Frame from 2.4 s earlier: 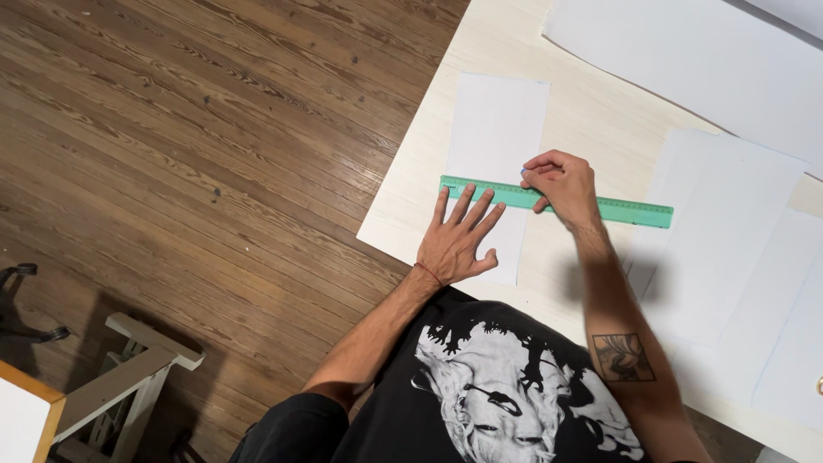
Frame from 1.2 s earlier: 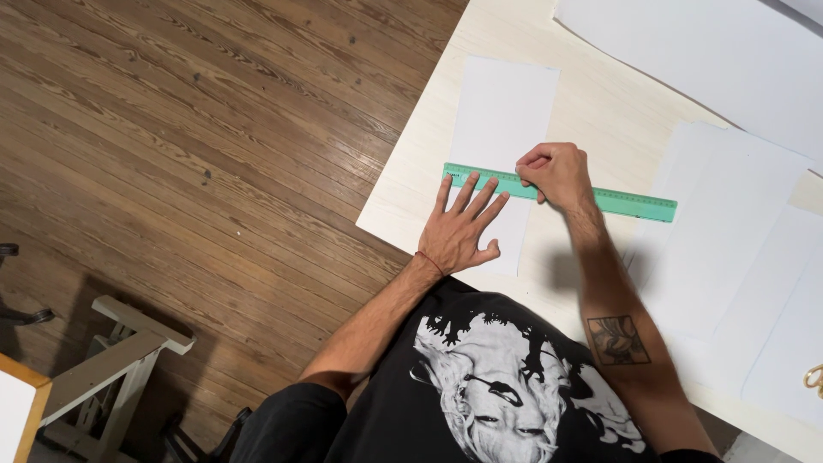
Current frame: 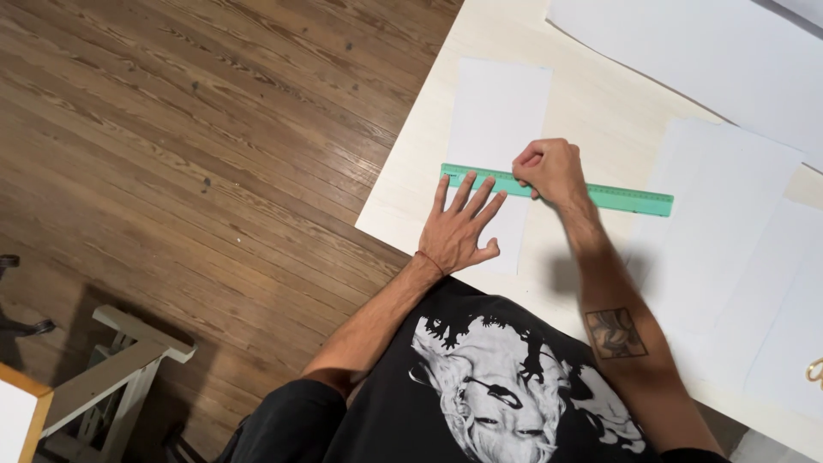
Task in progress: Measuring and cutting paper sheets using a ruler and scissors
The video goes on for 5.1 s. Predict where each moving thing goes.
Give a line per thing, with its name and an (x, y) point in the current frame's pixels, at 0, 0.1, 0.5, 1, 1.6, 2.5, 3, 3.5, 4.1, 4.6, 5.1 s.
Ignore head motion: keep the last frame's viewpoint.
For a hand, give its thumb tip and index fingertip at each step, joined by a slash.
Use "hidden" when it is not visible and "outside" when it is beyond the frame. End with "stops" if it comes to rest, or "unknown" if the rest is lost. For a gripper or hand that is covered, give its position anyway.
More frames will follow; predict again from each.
green plastic ruler: (557, 190) (559, 191) (558, 190) (560, 184) (553, 231) (548, 246) stops
small blue chalk: (516, 168) (517, 167) (585, 138) (537, 164) (530, 157) (532, 156) (533, 156) (532, 157) (532, 159) (508, 222) (507, 219)
left hand: (494, 240)/(506, 192) (494, 239)/(508, 192) (494, 237)/(508, 190) (492, 227)/(508, 181) (508, 283)/(504, 234) (500, 294)/(499, 245) stops
right hand: (511, 171)/(513, 166) (515, 168)/(516, 163) (589, 138)/(589, 130) (532, 165)/(529, 157) (528, 158)/(528, 156) (532, 156)/(531, 156) (532, 157)/(533, 156) (532, 157)/(532, 157) (533, 157)/(532, 157) (509, 228)/(508, 219) (503, 222)/(506, 216)

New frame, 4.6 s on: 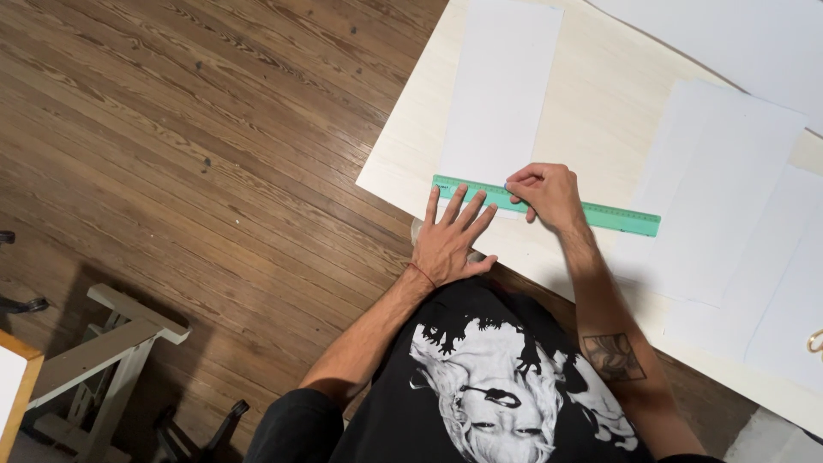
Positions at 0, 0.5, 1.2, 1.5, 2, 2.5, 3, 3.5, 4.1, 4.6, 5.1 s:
green plastic ruler: (547, 206) (543, 205) (545, 205) (545, 205) (545, 208) (546, 211) (531, 221) (485, 130) (493, 132) stops
small blue chalk: (508, 185) (507, 183) (507, 182) (509, 178) (566, 148) (564, 153) hidden hidden hidden (527, 234) (528, 234)
left hand: (498, 256)/(497, 206) (497, 255)/(496, 206) (496, 257)/(496, 206) (496, 257)/(495, 206) (499, 248)/(495, 208) (467, 212)/(470, 189) (470, 187)/(470, 144) (507, 34)/outside (505, 144)/(505, 66) (502, 152)/(508, 69) (504, 153)/(511, 68)
right hand: (509, 190)/(508, 183) (503, 186)/(506, 180) (504, 185)/(508, 179) (508, 178)/(510, 172) (566, 159)/(575, 143) (565, 153)/(563, 152) (577, 231)/(568, 227) (485, 220)/(485, 216) (511, 236)/(509, 234) (526, 235)/(521, 227) (527, 235)/(522, 229)

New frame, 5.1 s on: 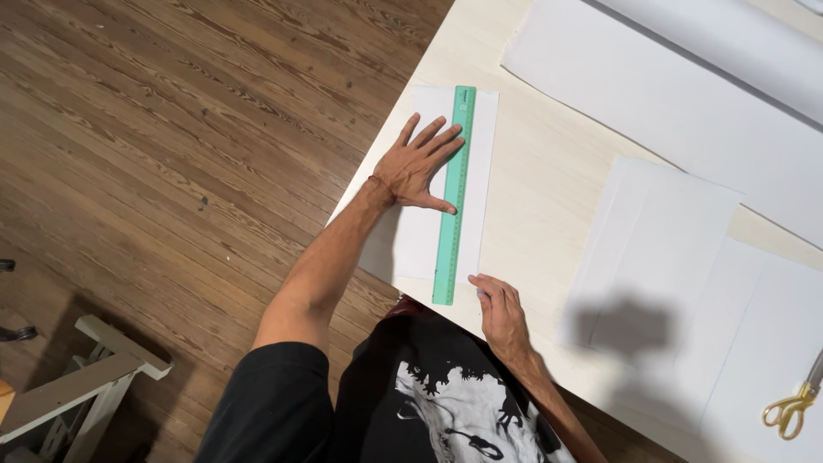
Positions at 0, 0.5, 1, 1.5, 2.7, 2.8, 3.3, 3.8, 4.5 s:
small blue chalk: (480, 292) (480, 293) (480, 292) (510, 279) (485, 91) (484, 91) (485, 89) (482, 90) (477, 131)
right hand: (478, 293)/(475, 287) (479, 293)/(475, 288) (479, 293)/(476, 288) (517, 283)/(519, 278) (488, 93)/(487, 88) (488, 92)/(488, 88) (488, 91)/(490, 84) (484, 92)/(485, 87) (475, 127)/(480, 126)

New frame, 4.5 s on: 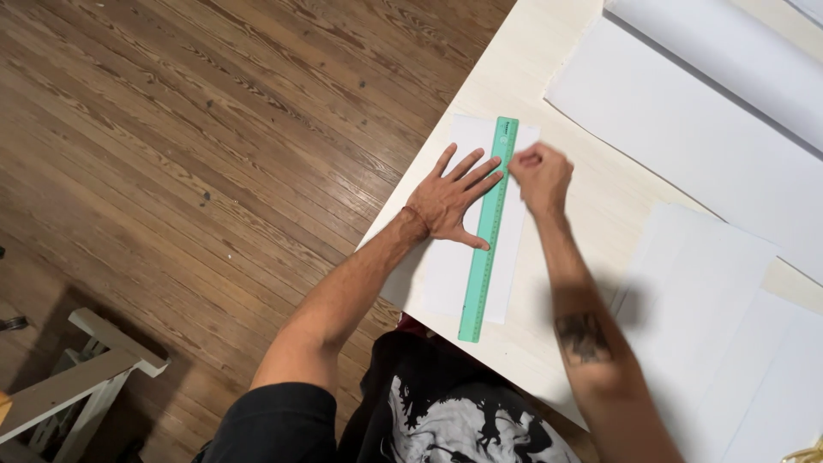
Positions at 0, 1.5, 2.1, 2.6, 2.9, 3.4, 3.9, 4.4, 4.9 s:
green plastic ruler: (489, 229) (487, 229) (489, 227) (552, 244) (565, 248) stops
small blue chalk: (511, 163) (518, 120) (586, 228) stops
gold-handled scissors: outside outside outside outside outside outside (821, 450) (643, 421) (478, 417)
narrow white paper sheet: (478, 217) (478, 217) (478, 217) (481, 218) (477, 220) (480, 233) (471, 237) (464, 250) (468, 239)
left hand: (490, 253)/(504, 172) (490, 253)/(504, 172) (499, 223)/(499, 162) (495, 206)/(489, 160) (453, 194)/(443, 166) (464, 310)/(442, 279) (447, 309)/(427, 327) (468, 331)/(463, 333) (473, 341)/(462, 327)
right hand: (509, 158)/(514, 157) (519, 112)/(520, 113) (543, 243)/(545, 230) (502, 306)/(513, 280) (642, 351)/(637, 334) outside (776, 451)/outside (619, 410)/(603, 401) (475, 418)/(458, 431)

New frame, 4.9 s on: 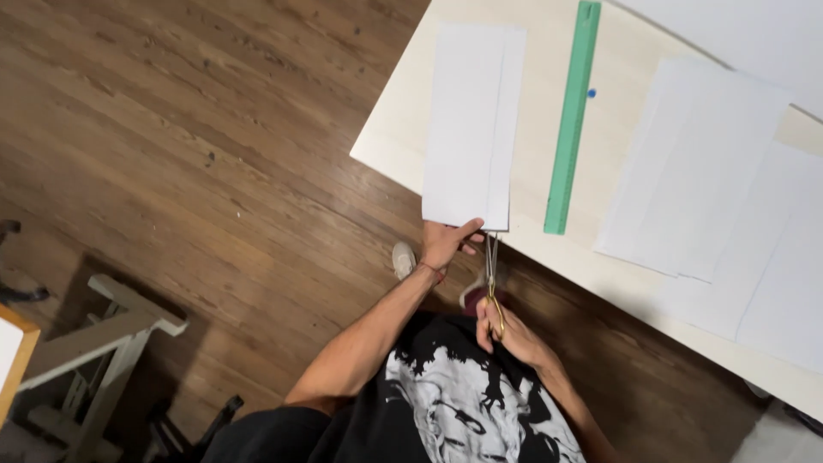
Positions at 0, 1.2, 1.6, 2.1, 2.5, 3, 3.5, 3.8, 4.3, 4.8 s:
gold-handled scissors: (492, 286) (494, 264) (493, 264) (495, 257) (498, 253) (500, 249) (502, 244) (504, 240) (505, 230) (505, 225)
narrow white paper sheet: (473, 127) (478, 133) (478, 134) (478, 136) (481, 142) (482, 142) (484, 144) (484, 147) stops
left hand: (483, 222)/(472, 217) (489, 235)/(474, 226) (487, 236)/(471, 225) (488, 238)/(473, 233) (488, 244)/(471, 237) (488, 244)/(471, 241) (490, 244)/(473, 243) (480, 250)/(466, 250) (487, 252)/(473, 251) (486, 250)/(474, 262)
right hand: (489, 300)/(474, 320) (484, 282)/(478, 305) (480, 287)/(477, 304) (485, 278)/(479, 296) (490, 269)/(479, 289) (491, 261)/(479, 282) (489, 259)/(479, 278) (493, 253)/(482, 275) (496, 242)/(481, 266) (494, 238)/(478, 258)

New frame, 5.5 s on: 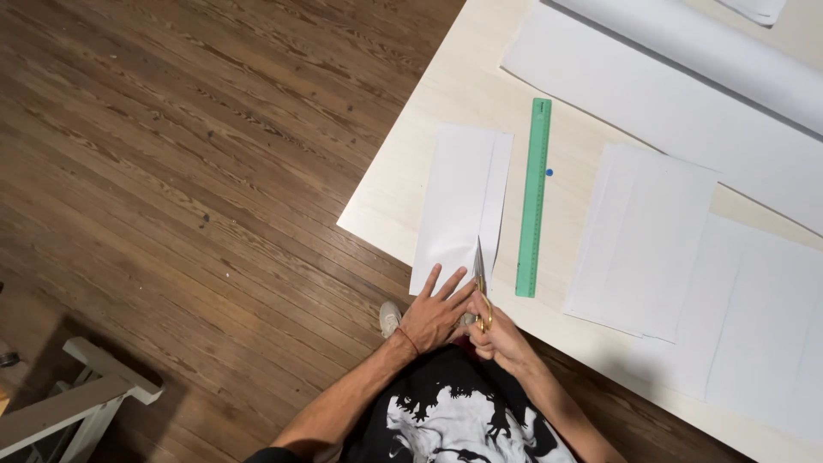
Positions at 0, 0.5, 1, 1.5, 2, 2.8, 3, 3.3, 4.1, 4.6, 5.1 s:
gold-handled scissors: (480, 282) (479, 276) (480, 265) (481, 247) (483, 226) (487, 191) (487, 184) (488, 175) (524, 158) (587, 281) (555, 320)
narrow white paper sheet: (460, 212) (462, 208) (461, 208) (460, 208) (460, 208) (461, 207) (460, 207) (459, 207) (449, 199) (446, 181) (446, 181)
thin white paper strip: hidden hidden hidden hidden hidden (494, 212) (494, 212) (494, 212) (487, 205) (492, 231) (492, 314)
left hand: (475, 328)/(479, 293) (480, 330)/(481, 291) (478, 332)/(478, 296) (478, 332)/(483, 293) (478, 332)/(484, 292) (475, 333)/(488, 289) (476, 333)/(488, 288) (475, 334)/(487, 289) (476, 323)/(485, 278) (473, 304)/(472, 301) (473, 322)/(475, 345)
right hand: (479, 288)/(469, 311) (474, 279)/(462, 300) (474, 267)/(465, 291) (475, 252)/(461, 275) (476, 229)/(469, 255) (480, 194)/(479, 220) (481, 187)/(479, 214) (482, 176)/(480, 204) (521, 164)/(506, 181) (568, 287)/(557, 296) (504, 350)/(529, 341)

